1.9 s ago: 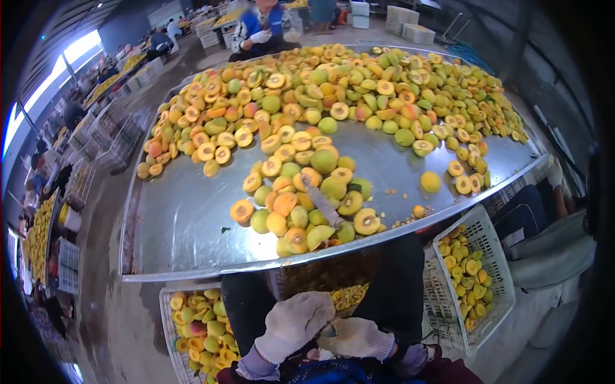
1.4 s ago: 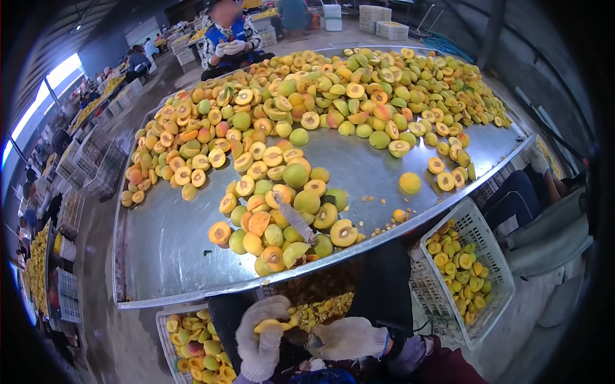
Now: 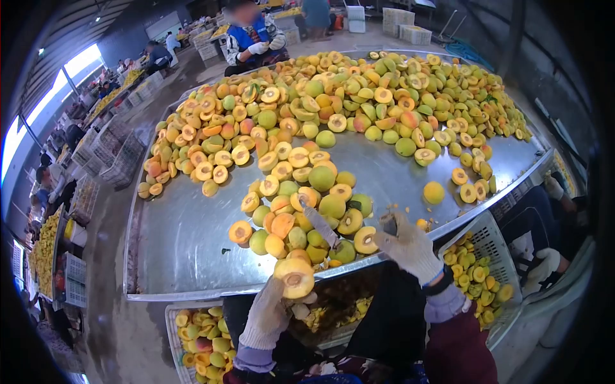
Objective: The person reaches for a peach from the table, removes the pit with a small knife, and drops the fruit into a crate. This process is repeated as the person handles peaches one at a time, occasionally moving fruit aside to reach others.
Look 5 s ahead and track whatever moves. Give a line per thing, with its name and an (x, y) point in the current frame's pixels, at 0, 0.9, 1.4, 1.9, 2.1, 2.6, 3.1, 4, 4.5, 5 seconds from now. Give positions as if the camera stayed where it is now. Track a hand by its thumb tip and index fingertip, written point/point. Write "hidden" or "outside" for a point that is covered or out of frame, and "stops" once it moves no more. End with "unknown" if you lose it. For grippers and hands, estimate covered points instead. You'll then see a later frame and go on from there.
pitting knife with dark wrapped handle: (389, 223) (400, 215) stops
pitting knife with pale wrapped handle: (318, 223) (319, 249) (313, 323) (317, 332) (319, 335) (329, 348) (334, 348) (347, 336) (346, 335) (331, 342)
large yellow-green peach half: (294, 277) (270, 303) (297, 305) (298, 317) (302, 324) (314, 335) (312, 332) (336, 317) (333, 317) (312, 314)
left hand: (273, 278)/(295, 270) (249, 296)/(269, 285) (264, 302)/(286, 285) (269, 313)/(292, 296) (275, 318)/(300, 302) (304, 316)/(322, 314) (314, 331)/(304, 308) (353, 315)/(347, 293) (350, 303)/(343, 294) (295, 286)/(315, 289)
right hand: (378, 235)/(386, 223) (327, 262)/(333, 258) (319, 339)/(319, 313) (314, 354)/(322, 322) (315, 354)/(325, 327) (321, 363)/(333, 343) (323, 363)/(324, 366) (343, 347)/(349, 363) (348, 351)/(347, 365) (351, 364)/(339, 369)

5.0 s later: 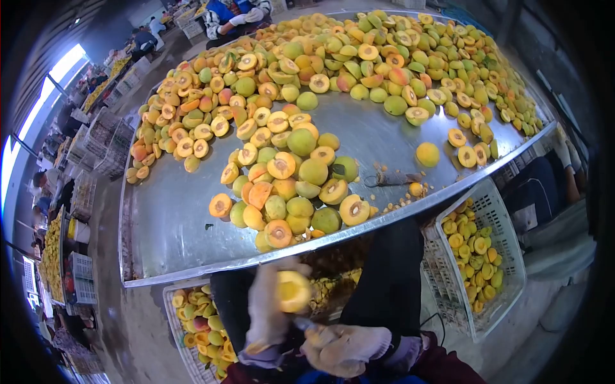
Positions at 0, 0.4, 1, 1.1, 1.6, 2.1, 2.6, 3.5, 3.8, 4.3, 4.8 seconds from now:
pitting knife with pale wrapped handle: (306, 325) (304, 308) (296, 308) (294, 307) (284, 304) (261, 310) (265, 312) (318, 296) (318, 306) (306, 317) (309, 319)
orange peach half: (278, 233) (278, 233) (278, 233) (278, 233) (278, 233) (278, 233) (278, 233) (293, 223) (271, 240) (286, 298) (295, 306)
white plastic crate of peach halves: (203, 328) (203, 328) (218, 342) (217, 341) (222, 338) (204, 332) stops
left hand: (265, 263)/(290, 265) (202, 322)/(197, 319) (181, 363)/(180, 364) (184, 366)/(184, 367) (187, 370)/(185, 374) (214, 314)/(197, 307) (200, 311)/(192, 304) (287, 236)/(270, 220) (270, 239)/(257, 224) (253, 282)/(283, 269) (269, 298)/(295, 282)
right hand: (324, 353)/(312, 356) (306, 331)/(307, 338) (294, 325)/(302, 333) (294, 323)/(301, 332) (285, 319)/(293, 328) (261, 325)/(271, 331) (265, 331)/(272, 334) (317, 320)/(320, 306) (305, 330)/(309, 314) (293, 337)/(307, 318) (296, 345)/(306, 322)

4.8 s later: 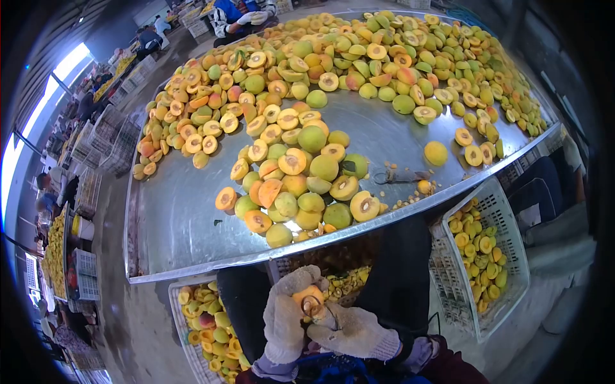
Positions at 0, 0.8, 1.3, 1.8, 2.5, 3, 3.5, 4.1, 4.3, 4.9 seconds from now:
pitting knife with pale wrapped handle: (321, 314) (329, 316) (336, 314) (334, 317) (344, 320) (346, 319) (343, 321) (335, 325) (330, 331) (310, 342)
orange peach half: (307, 300) (318, 304) (330, 302) (329, 303) (342, 315) hidden hidden hidden hidden (311, 330)
left hand: (283, 291)/(308, 276) (283, 292)/(314, 275) (314, 285)/(330, 271) (313, 304)/(320, 277) (347, 294)/(343, 285) (347, 291)/(347, 280) (344, 298)/(342, 280) (336, 291)/(338, 291) (324, 313)/(333, 301) (295, 322)/(318, 306)
right hand: (308, 340)/(317, 317) (317, 337)/(322, 329) (323, 336)/(321, 341) (321, 336)/(322, 330) (339, 334)/(345, 350) (335, 332)/(347, 354) (330, 334)/(340, 355) (329, 342)/(330, 357) (326, 340)/(325, 355) (311, 359)/(307, 367)

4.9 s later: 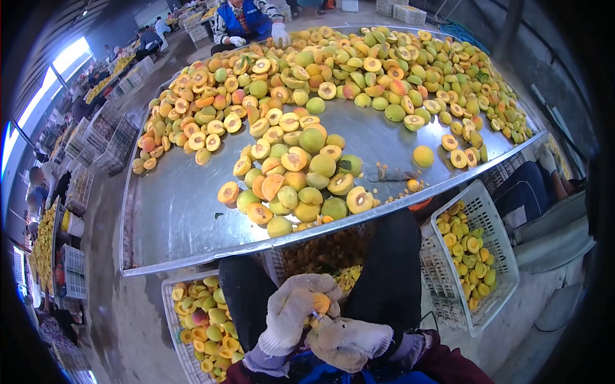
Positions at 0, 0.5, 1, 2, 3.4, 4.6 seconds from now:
pitting knife with pale wrapped handle: (316, 319) (308, 326) (314, 310) hidden (320, 291) (329, 297)
orange peach half: (318, 304) (306, 310) hidden hidden hidden hidden
yellow-orange peach half: (259, 213) (259, 213) (259, 213) (259, 213) (304, 262) (319, 280)
left hand: (305, 293)/(324, 281) (274, 283)/(310, 284) (206, 320)/(208, 317) unknown

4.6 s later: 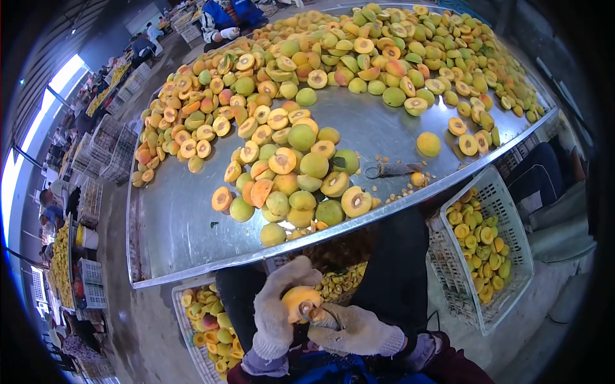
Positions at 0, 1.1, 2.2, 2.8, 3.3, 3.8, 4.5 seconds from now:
pitting knife with pale wrapped handle: (318, 315) (312, 315) (309, 308) (318, 302) (328, 305) (331, 319) (315, 313)
yellow-orange peach half: (301, 303) (231, 298) hidden hidden hidden hidden hidden
yellow-green peach half: (272, 235) (272, 235) (290, 281) (304, 293) (320, 289) hidden hidden
left hand: (296, 300)/(308, 271) (218, 282)/(229, 278) (277, 274)/(296, 254) (278, 283)/(295, 264) (306, 279)/(318, 267) (331, 303)/(339, 284) (259, 240)/(257, 214)
right hand: (308, 333)/(314, 327) (316, 334)/(317, 343) (307, 328)/(317, 309) (313, 336)/(312, 307) (315, 321)/(313, 315) (329, 332)/(329, 348) (312, 331)/(324, 340)

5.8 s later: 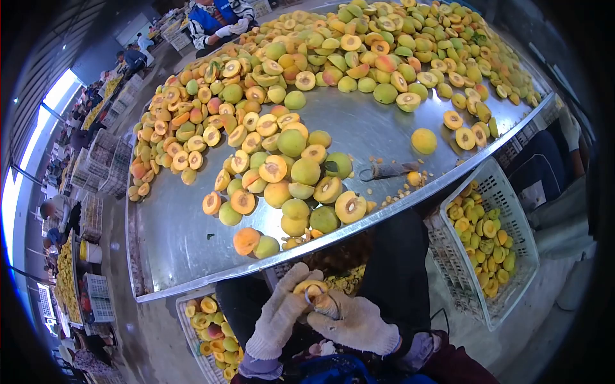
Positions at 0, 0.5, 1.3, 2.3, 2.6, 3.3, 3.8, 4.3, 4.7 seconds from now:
pitting knife with pale wrapped handle: (322, 302) (316, 313) (318, 318) (332, 323) (329, 329) (311, 320) (304, 315) (312, 315) (317, 311)
yellow peach half: (309, 291) (279, 297) (307, 309) (328, 312) hidden hidden hidden hidden hidden
blushed orange peach half: (246, 241) (246, 241) (246, 241) (246, 241) (246, 241) (246, 241) (271, 277) (279, 295) (292, 300)
left hand: (295, 293)/(301, 271) (279, 299)/(279, 278) (280, 300)/(302, 283) (326, 307)/(322, 290) (329, 315)/(336, 301) (218, 294)/(208, 284) (255, 276)/(271, 247) (286, 301)/(272, 273) (272, 291)/(282, 273)
right hand: (308, 324)/(314, 306) (307, 331)/(319, 318) (307, 341)/(313, 323) (318, 341)/(321, 349) (332, 336)/(328, 351) (308, 337)/(316, 343) (306, 336)/(311, 323) (312, 334)/(319, 314) (321, 344)/(305, 327)

